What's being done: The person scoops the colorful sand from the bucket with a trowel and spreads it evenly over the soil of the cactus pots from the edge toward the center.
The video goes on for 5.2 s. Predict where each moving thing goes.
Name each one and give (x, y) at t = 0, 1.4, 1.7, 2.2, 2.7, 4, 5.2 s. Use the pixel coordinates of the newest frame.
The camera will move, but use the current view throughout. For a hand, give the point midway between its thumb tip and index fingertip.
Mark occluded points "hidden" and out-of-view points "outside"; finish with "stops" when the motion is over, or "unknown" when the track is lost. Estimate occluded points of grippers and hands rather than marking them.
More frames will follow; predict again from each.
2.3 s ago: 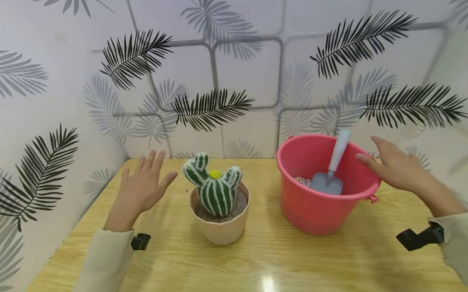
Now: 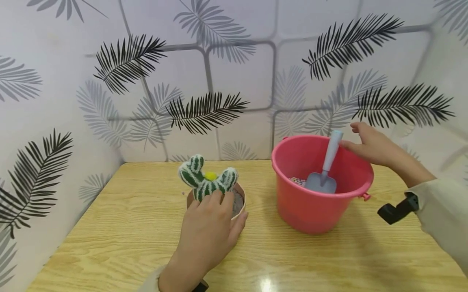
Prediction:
light blue plastic trowel: (325, 170) (325, 170) (325, 171) (323, 172) (324, 172) (321, 162) (317, 165)
left hand: (238, 206) (280, 172) (281, 168) (284, 163) stops
right hand: (338, 135) (326, 136) (326, 135) (317, 141) (318, 138) (317, 132) (313, 138)

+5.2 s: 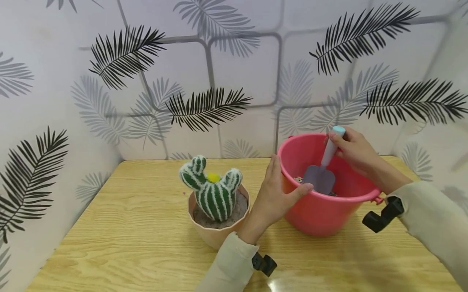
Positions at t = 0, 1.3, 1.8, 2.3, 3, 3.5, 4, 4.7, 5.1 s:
light blue plastic trowel: (324, 165) (318, 173) (326, 172) (330, 169) (336, 154) (331, 151) (330, 147) (322, 138) (314, 136)
right hand: (320, 137) (315, 142) (321, 140) (326, 137) (339, 122) (332, 121) (332, 120) (325, 109) (317, 108)

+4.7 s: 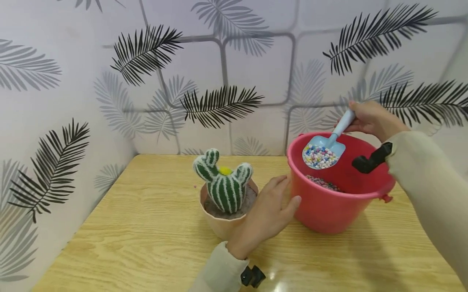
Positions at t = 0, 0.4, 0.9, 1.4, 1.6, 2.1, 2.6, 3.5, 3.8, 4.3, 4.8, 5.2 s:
light blue plastic trowel: (333, 138) (325, 135) (315, 133) (302, 134) (296, 136) (286, 138) (278, 141) (270, 147) (266, 150) stops
left hand: (293, 183) (287, 187) (278, 193) (273, 196) (269, 198) (256, 202) (242, 206) (210, 194) (213, 195) (214, 196) stops
right hand: (337, 108) (329, 108) (317, 105) (306, 109) (301, 110) (293, 111) (285, 114) (280, 117) (278, 119) (276, 120) stops

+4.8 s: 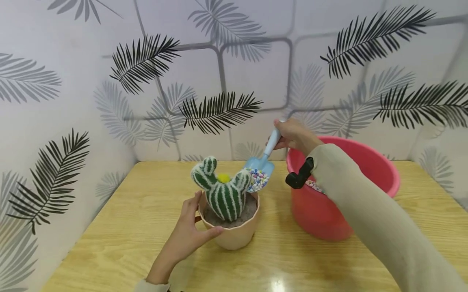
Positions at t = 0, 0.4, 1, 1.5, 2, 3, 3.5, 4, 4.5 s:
right hand: (273, 125) (273, 125) (273, 126) (270, 126) (269, 126) (267, 123) (265, 122) (263, 119) (263, 117)

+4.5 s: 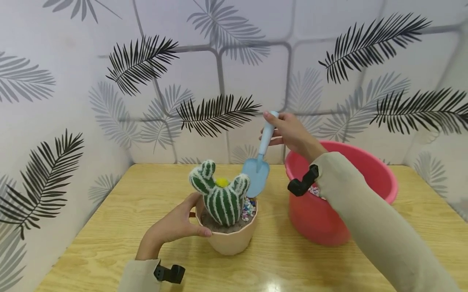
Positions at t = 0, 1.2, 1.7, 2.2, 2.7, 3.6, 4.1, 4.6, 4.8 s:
light blue plastic trowel: (260, 156) (260, 159) (261, 163) (261, 160) (263, 157) (280, 139) (292, 132) (306, 129) (313, 129)
left hand: (214, 204) (215, 204) (214, 205) (214, 209) (213, 206) (204, 216) (208, 224) (214, 232) (219, 235)
right hand: (262, 120) (260, 123) (259, 127) (259, 123) (263, 120) (286, 102) (301, 92) (314, 89) (319, 88)

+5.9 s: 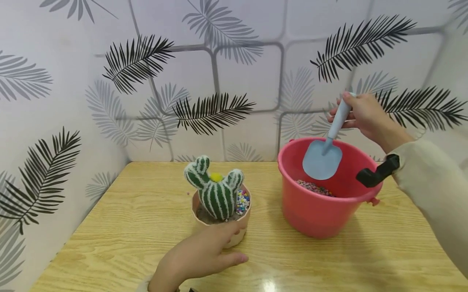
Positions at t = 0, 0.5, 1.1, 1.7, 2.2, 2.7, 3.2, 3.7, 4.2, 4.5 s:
light blue plastic trowel: (329, 140) (334, 147) (331, 152) (326, 153) (320, 153) (317, 154) (315, 158) (315, 163) (312, 169) (312, 172)
left hand: (250, 230) (262, 225) (279, 206) (288, 180) (293, 170) stops
right hand: (329, 103) (333, 109) (330, 116) (325, 118) (317, 119) (312, 122) (306, 129) (308, 132) (305, 140) (305, 142)

